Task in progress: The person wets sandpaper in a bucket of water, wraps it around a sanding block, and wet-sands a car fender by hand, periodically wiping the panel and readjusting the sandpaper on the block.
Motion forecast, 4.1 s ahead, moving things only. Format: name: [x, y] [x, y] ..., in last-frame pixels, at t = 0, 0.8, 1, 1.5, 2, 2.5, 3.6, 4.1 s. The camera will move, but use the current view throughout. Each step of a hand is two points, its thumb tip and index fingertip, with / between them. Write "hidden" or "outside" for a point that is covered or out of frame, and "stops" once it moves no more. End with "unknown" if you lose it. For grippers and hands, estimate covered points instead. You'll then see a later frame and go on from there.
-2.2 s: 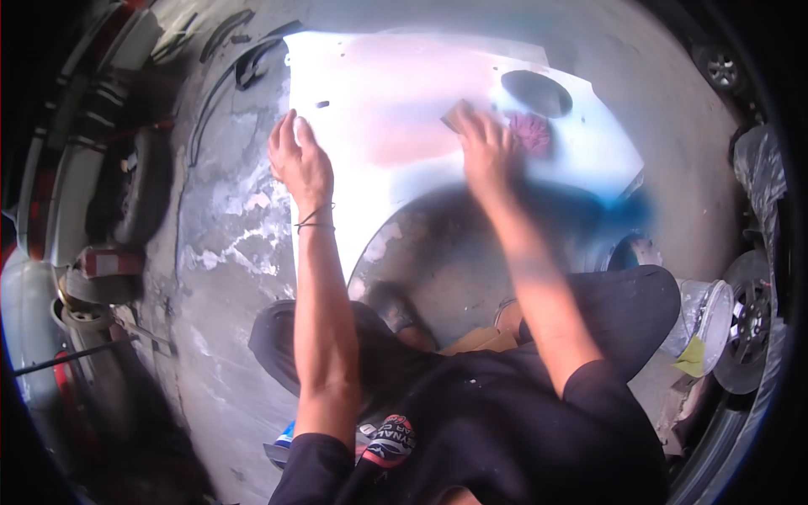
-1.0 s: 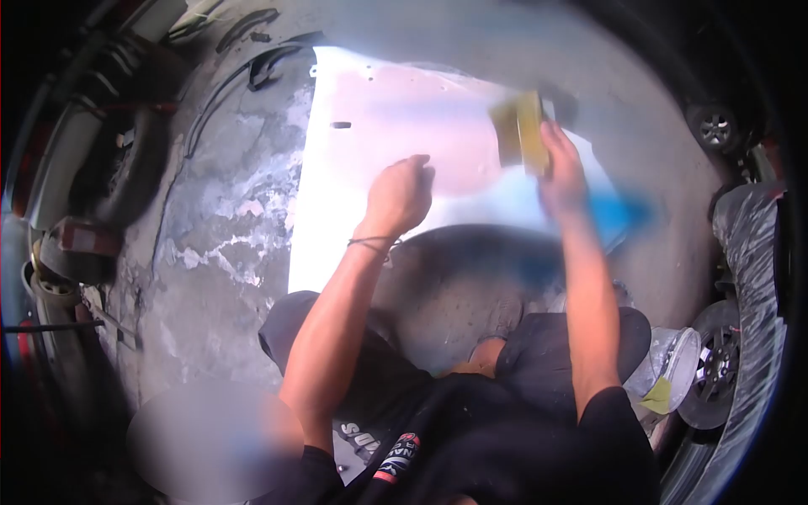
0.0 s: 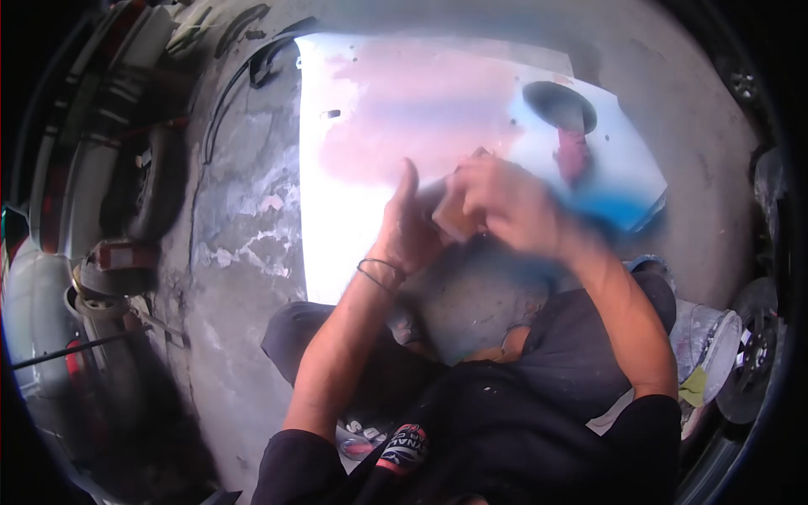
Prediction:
dark sandpaper sheet: [456, 210] [485, 179] [492, 179] [468, 144] [480, 150] [516, 153] [501, 176] [442, 167]
grey sanding block: [462, 206] [532, 176] [519, 204] [479, 164] [487, 166] [519, 160] [501, 176] hidden
left hand: [412, 159]/[470, 170] [464, 148]/[475, 132] [480, 158]/[505, 152] [454, 158]/[462, 126] [475, 163]/[484, 141] [515, 170]/[511, 139] [492, 151]/[508, 131] [432, 160]/[437, 139]
right hand: [485, 211]/[471, 193] [525, 188]/[536, 169] [520, 222]/[538, 188] [493, 202]/[497, 161] [495, 197]/[500, 163] [525, 201]/[530, 169] [616, 222]/[600, 207] [628, 297]/[625, 302]

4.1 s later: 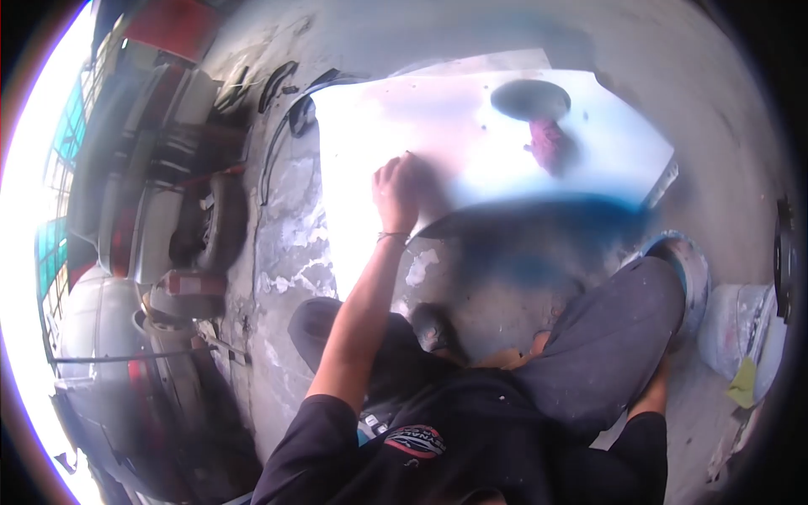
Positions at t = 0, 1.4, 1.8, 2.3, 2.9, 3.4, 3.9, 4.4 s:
dark sandpaper sheet: [419, 179] [491, 150] [501, 147] [496, 146] [396, 178] [391, 202] [424, 193] [427, 179]
pink rag: [547, 143] [534, 138] [530, 131] [528, 131] [530, 127] [528, 129] [529, 129] [491, 93]
left hand: [411, 175]/[410, 157] [488, 154]/[488, 126] [499, 152]/[499, 126] [495, 149]/[492, 122] [391, 176]/[382, 171] [385, 209]/[396, 193] [425, 209]/[429, 189] [435, 186]/[436, 171]
right hand: [657, 286]/[655, 292] [539, 160]/[523, 122] [534, 142]/[520, 110] [533, 143]/[522, 115] [533, 145]/[521, 112] [535, 144]/[519, 116] [537, 142]/[518, 115] [493, 97]/[479, 83]

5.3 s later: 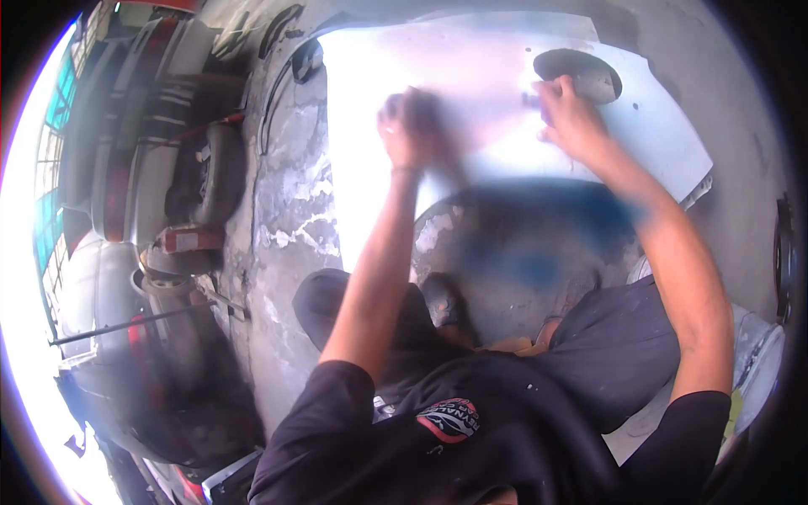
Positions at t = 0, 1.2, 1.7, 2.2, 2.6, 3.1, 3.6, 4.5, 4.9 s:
dark sandpaper sheet: [423, 114] [455, 103] [433, 124] [506, 96] [514, 79] [522, 62] [514, 65] [512, 51] [516, 84]
pink rag: [543, 106] [545, 106] [543, 108] [548, 73] [564, 90] [582, 111] stops
left hand: [422, 111]/[414, 91] [449, 98]/[446, 77] [437, 125]/[436, 103] [516, 105]/[514, 77] [528, 93]/[519, 72] [533, 61]/[526, 52] [527, 73]/[537, 62] [522, 61]/[537, 59] [516, 91]/[528, 69]
right hand: [546, 137]/[537, 89] [554, 129]/[541, 80] [544, 131]/[540, 85] [543, 69]/[541, 56] [476, 66]/[489, 69] [580, 112]/[583, 101] [582, 120]/[582, 112] stops

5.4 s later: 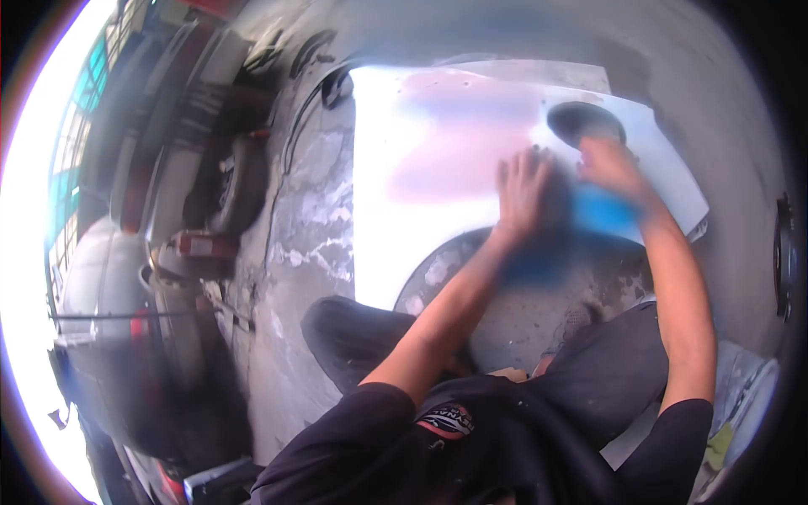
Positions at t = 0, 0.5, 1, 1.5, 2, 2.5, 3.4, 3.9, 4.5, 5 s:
dark sandpaper sheet: [543, 174] [502, 174] [460, 166] [414, 192] [404, 202] [414, 192] [432, 148] [471, 159] [443, 204] [430, 205]
grey sanding block: hidden hidden hidden hidden hidden hidden [432, 148] [471, 159] [443, 204] [430, 205]
pink rag: [587, 164] [584, 168] [608, 168] [674, 172] [708, 263] [727, 277] hidden hidden hidden hidden
left hand: [527, 173]/[532, 151] [497, 175]/[491, 158] [465, 167]/[452, 150] [421, 185]/[405, 180] [412, 194]/[406, 187] [418, 186]/[407, 168] [337, 162]/[354, 141] [383, 214]/[369, 203] [392, 230]/[353, 193] [388, 236]/[356, 201]
right hand: [579, 167]/[585, 154] [582, 169]/[582, 155] [600, 180]/[607, 162] [665, 179]/[669, 160] [710, 249]/[708, 240] [717, 278]/[724, 250] [442, 160]/[448, 155] [476, 176]/[477, 151] [471, 207]/[439, 204] [449, 214]/[426, 206]

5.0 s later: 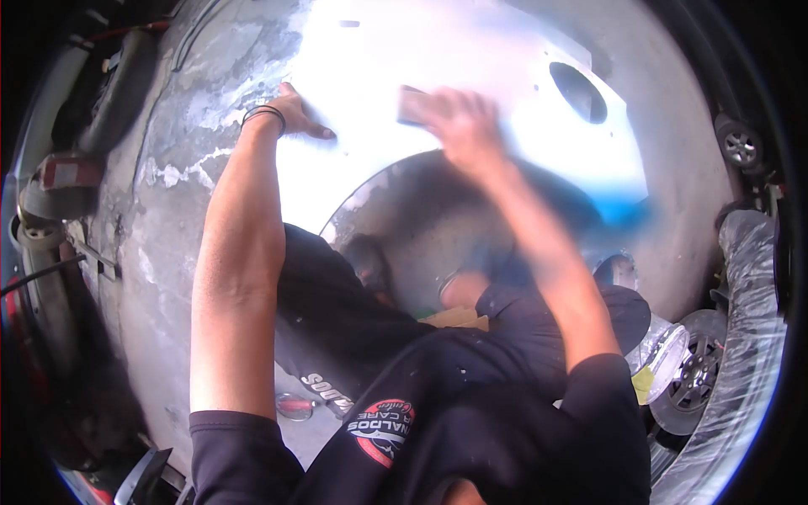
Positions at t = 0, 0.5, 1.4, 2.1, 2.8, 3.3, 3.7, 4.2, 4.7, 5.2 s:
dark sandpaper sheet: [417, 107] [489, 89] [450, 52] [349, 97] [311, 58] [306, 83] [307, 72] [308, 52] [296, 55] [331, 88]
grey sanding block: [417, 107] [489, 89] [450, 52] [349, 97] [311, 58] [306, 83] [307, 72] [308, 52] [296, 55] [331, 88]
right hand: [437, 124]/[413, 107] [490, 112]/[490, 83] [449, 69]/[449, 50] [359, 118]/[342, 91] [324, 76]/[304, 61] [319, 93]/[301, 79] [318, 83]/[303, 69] [319, 63]/[301, 52] [309, 68]/[293, 56] [371, 96]/[333, 93]

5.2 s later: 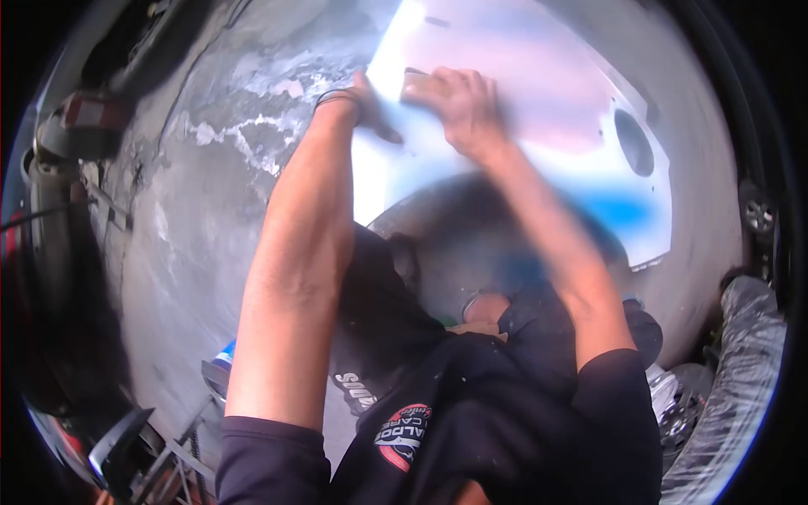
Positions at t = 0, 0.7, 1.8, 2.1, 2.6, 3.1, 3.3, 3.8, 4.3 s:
dark sandpaper sheet: [418, 87] [472, 139] [560, 89] [643, 109] [576, 185] [572, 159] [570, 143] [605, 129] [624, 150]
grey sanding block: [418, 87] [472, 139] [574, 89] [643, 109] [580, 187] [598, 166] [601, 159] [610, 138] [627, 156]
left hand: [398, 144]/[351, 74] [358, 140]/[344, 82] [385, 139]/[355, 85] [391, 141]/[354, 80] [571, 115]/[594, 164] [585, 142]/[585, 144] [564, 113]/[568, 105] [588, 124]/[589, 99] [624, 162]/[614, 108]
right hand: [456, 106]/[419, 93] [488, 159]/[460, 150] [565, 105]/[566, 82] [630, 118]/[648, 102] [595, 208]/[599, 175] [604, 159]/[612, 145] [607, 154]/[613, 137] [597, 163]/[622, 135] [612, 181]/[628, 151]

